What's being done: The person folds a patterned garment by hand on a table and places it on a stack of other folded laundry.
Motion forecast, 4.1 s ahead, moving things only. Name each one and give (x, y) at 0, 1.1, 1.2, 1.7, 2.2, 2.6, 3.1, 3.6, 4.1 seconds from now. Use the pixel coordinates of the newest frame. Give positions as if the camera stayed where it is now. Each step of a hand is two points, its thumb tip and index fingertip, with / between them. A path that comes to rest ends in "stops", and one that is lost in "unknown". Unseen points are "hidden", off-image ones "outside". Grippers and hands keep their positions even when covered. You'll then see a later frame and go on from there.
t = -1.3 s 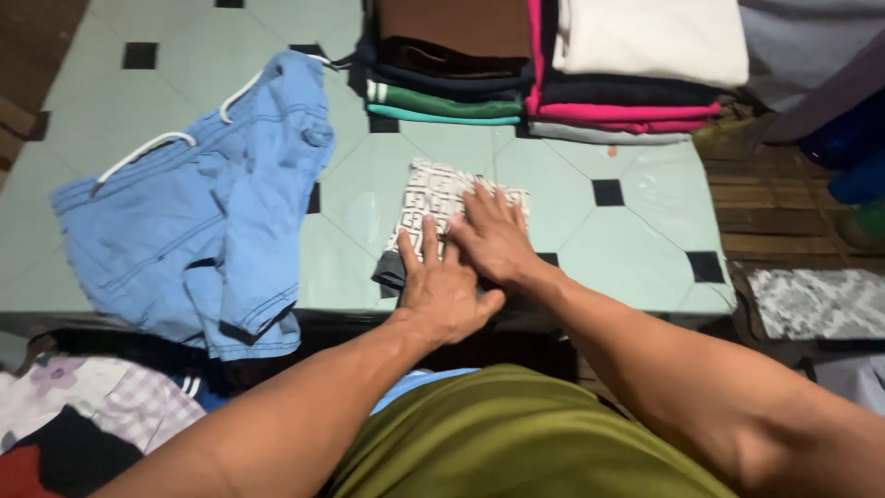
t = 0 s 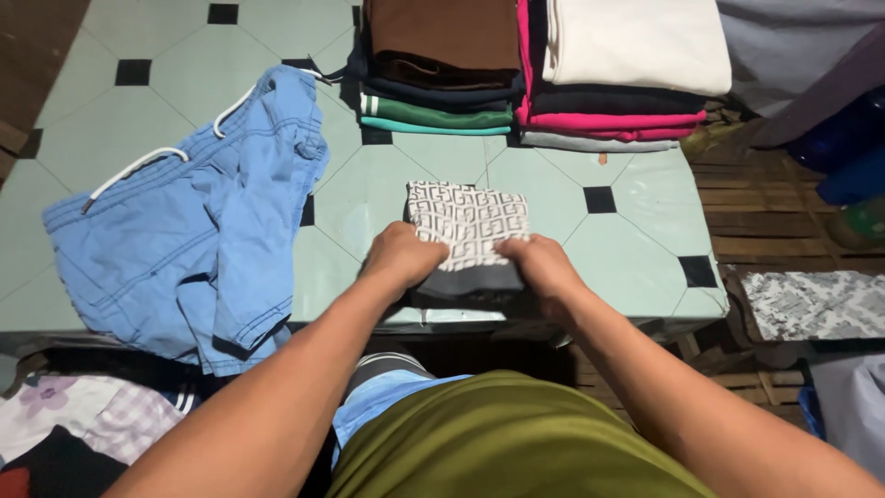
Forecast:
white patterned garment with gray waistband: (469, 239) (439, 187) (428, 188) (426, 169) (442, 101) (456, 28) outside outside outside
left hand: (440, 255)/(428, 251) (415, 184)/(404, 183) (392, 186)/(385, 184) (404, 186)/(418, 195) (376, 82)/(412, 108) (410, 59)/(429, 28) outside outside (420, 12)/outside
right hand: (500, 244)/(494, 249) (454, 204)/(437, 218) (470, 197)/(448, 226) (454, 163)/(453, 163) (487, 105)/(478, 67) (502, 38)/(484, 10) outside outside outside

